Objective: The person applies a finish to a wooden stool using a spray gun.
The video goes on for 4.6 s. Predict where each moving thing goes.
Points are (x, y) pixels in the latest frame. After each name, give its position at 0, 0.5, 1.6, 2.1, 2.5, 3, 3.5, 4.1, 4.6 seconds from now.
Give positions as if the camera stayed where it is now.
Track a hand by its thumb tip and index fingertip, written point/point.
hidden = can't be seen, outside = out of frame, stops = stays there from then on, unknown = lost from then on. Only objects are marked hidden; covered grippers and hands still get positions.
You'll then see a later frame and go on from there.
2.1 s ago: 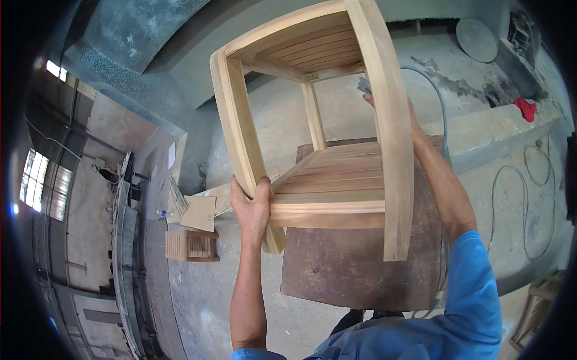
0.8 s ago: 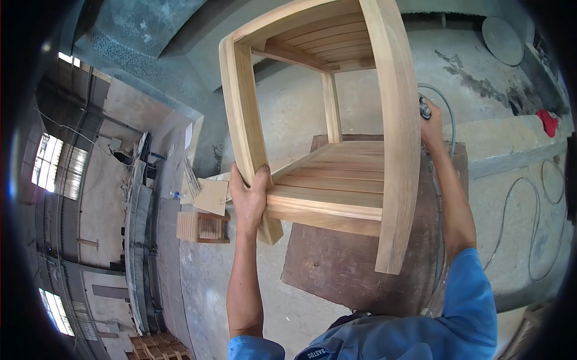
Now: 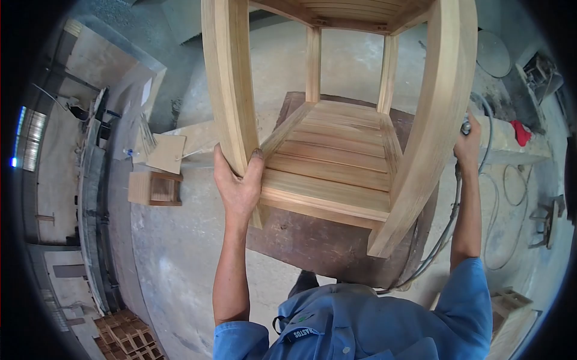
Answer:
slatted wooden stool: (334, 121) (338, 142) (305, 171) (302, 174) (300, 160) (301, 156) (331, 143) (315, 117) (317, 112)
metal spray gun with hose: (466, 126) (439, 228) (367, 310) (344, 248) (346, 230) (337, 226) (353, 310) (295, 288) (463, 256)
left hand: (257, 152)/(241, 142) (255, 178)/(243, 160) (228, 230)/(222, 214) (236, 250)/(229, 217) (223, 221)/(216, 192) (226, 214)/(221, 188) (229, 194)/(235, 183) (198, 133)/(211, 122) (200, 118)/(212, 111)
right hand: (450, 116)/(451, 99) (429, 229)/(436, 217) (377, 317)/(367, 301) (358, 245)/(336, 242) (353, 226)/(335, 225) (337, 225)/(325, 222) (346, 317)/(348, 307) (286, 299)/(300, 276) (453, 266)/(464, 241)

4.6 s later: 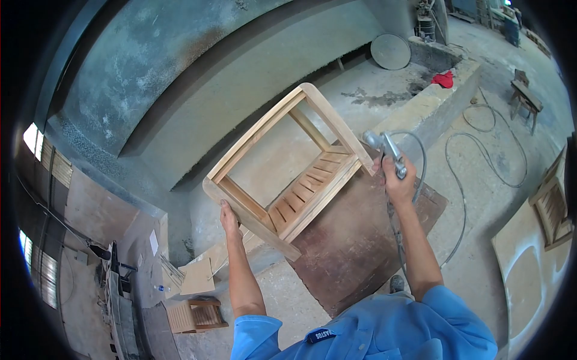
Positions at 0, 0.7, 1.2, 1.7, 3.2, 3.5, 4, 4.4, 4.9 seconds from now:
metal spray gun with hose: (388, 150) (410, 197) (375, 238) (356, 249) (331, 130) (333, 163) (309, 171) (349, 211) (349, 231)
left hand: (222, 199)/(227, 201) (232, 188)/(225, 189) (230, 185)/(221, 190) (232, 183)/(224, 190) (232, 192)/(211, 187) (221, 167)/(214, 156) (240, 139)/(233, 140) (233, 134)/(227, 135) (231, 133)/(227, 135)
right hand: (384, 157)/(383, 146) (408, 201)/(407, 199) (376, 245)/(375, 233) (354, 256)/(355, 243) (324, 135)/(329, 124) (330, 169)/(327, 162) (309, 177)/(304, 170) (351, 216)/(346, 209) (350, 237)/(344, 226)

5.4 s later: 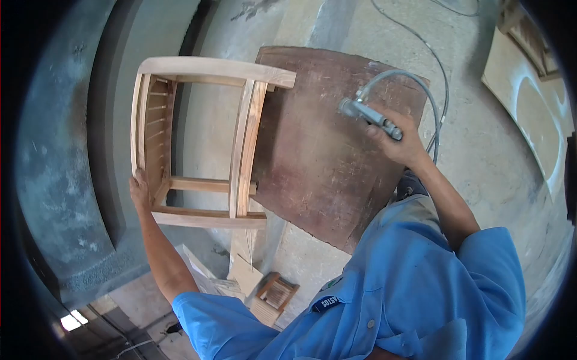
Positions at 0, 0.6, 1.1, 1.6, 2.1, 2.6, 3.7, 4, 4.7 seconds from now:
slatted wooden stool: (207, 142) (200, 158) (196, 191) (195, 179) (206, 154) (238, 143) (278, 137) stops
metal spray gun with hose: (370, 117) (368, 161) (401, 185) (485, 251) (304, 326) outside hidden (544, 159) (495, 160)
brown square turntable top: (334, 144) (334, 144) (334, 144) (326, 131) (323, 149) (330, 142) (338, 142) stops
left hand: (138, 170)/(137, 175) (159, 200)/(148, 200) (218, 221)/(193, 222) (210, 225)/(189, 229) (361, 183)/(330, 173) (352, 200)/(320, 194) (328, 216)/(311, 207) (349, 233)/(342, 226) (402, 255)/(400, 254)
right hand: (365, 130)/(366, 105) (367, 172)/(361, 156) (400, 201)/(402, 180) (486, 297)/(485, 209) outside/(273, 204) outside unknown

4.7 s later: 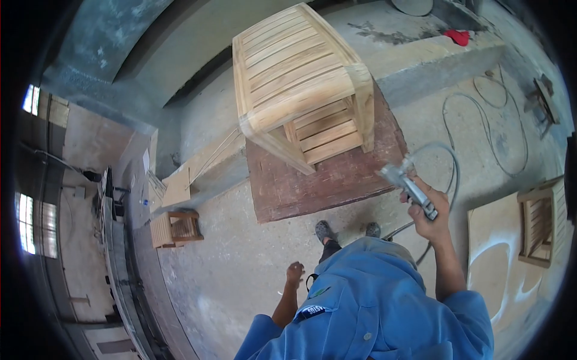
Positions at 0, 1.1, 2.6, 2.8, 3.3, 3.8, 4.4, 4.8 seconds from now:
slatted wooden stool: (305, 90) (306, 87) (272, 44) (270, 44) (267, 33) (268, 35) (272, 33) (275, 34)
metal spray gun with hose: (409, 187) (387, 204) (370, 124) (326, 125) (333, 113) (304, 111) (329, 83) (335, 87)
left hand: (301, 263)/(301, 263) (276, 140)/(270, 135) (217, 13)/(214, 27) (216, 13)/(212, 27) (233, 26)/(221, 30) (234, 24)/(221, 29) (239, 22)/(225, 26) (238, 21)/(226, 26)
right hand: (412, 200)/(413, 174) (382, 209)/(386, 195) (361, 134)/(380, 118) (320, 138)/(336, 113) (327, 123)/(340, 104) (293, 117)/(308, 102) (318, 87)/(333, 80) (327, 88)/(339, 85)

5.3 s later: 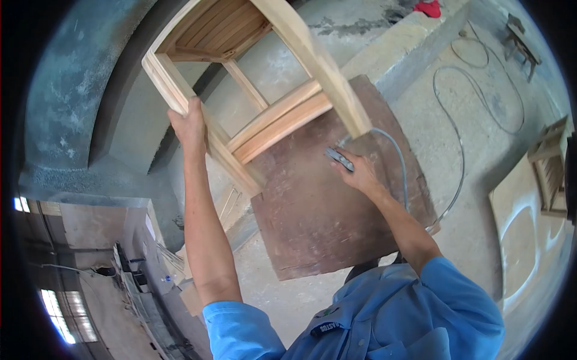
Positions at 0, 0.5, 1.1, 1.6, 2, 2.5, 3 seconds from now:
slatted wooden stool: (257, 90) (277, 93) (266, 108) (248, 104) (229, 92) (209, 88) (223, 89)
metal spray gun with hose: (340, 159) (404, 54) (351, 49) (318, 36) (314, 30) (204, 90) (179, 81)
left hand: (195, 97)/(183, 103) (211, 127)/(198, 130) (216, 137)/(204, 141) (190, 116)/(181, 127) (177, 111)/(167, 124) (180, 114)/(168, 123) (184, 114)/(171, 122)
right hand: (333, 163)/(336, 149) (401, 57)/(397, 45) (347, 54)/(344, 49) (311, 37)/(310, 39) (307, 50)/(309, 16) (195, 106)/(201, 78) (168, 96)/(177, 78)

